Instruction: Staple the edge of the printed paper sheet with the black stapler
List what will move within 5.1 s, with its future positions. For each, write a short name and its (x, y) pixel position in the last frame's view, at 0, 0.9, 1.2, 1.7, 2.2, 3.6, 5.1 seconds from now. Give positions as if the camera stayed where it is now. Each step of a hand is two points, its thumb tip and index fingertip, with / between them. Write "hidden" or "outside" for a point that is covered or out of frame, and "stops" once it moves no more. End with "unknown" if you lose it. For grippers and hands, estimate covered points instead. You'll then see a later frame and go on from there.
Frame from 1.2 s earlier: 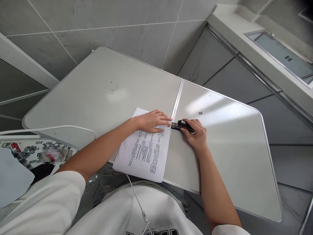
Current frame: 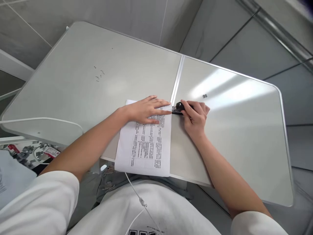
black stapler: (183, 109) (183, 108) (182, 108) (182, 108) (181, 106) (186, 103) (207, 133)
printed paper sheet: (145, 139) (144, 142) (143, 142) (143, 142) (143, 142) (146, 139) (193, 145)
left hand: (158, 123)/(173, 114) (160, 126)/(173, 117) (160, 126)/(173, 116) (160, 126)/(173, 116) (160, 125)/(174, 115) (156, 95)/(160, 94) (134, 74)/(131, 86)
right hand: (185, 109)/(180, 101) (184, 108)/(178, 100) (183, 108)/(177, 101) (183, 109)/(174, 102) (181, 110)/(174, 100) (191, 107)/(189, 98) (237, 113)/(237, 126)

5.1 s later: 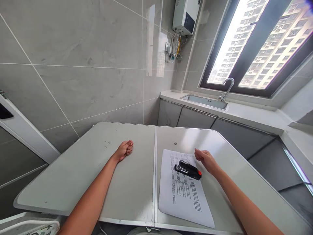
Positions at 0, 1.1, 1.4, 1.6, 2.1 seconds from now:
left hand: (132, 140)/(130, 147) (128, 157)/(124, 155) (131, 159)/(133, 160) (130, 163)/(138, 158) (129, 164)/(138, 155)
right hand: (195, 150)/(203, 159) (192, 153)/(198, 157) (190, 156)/(198, 158) (188, 160)/(197, 161) (182, 161)/(186, 163)

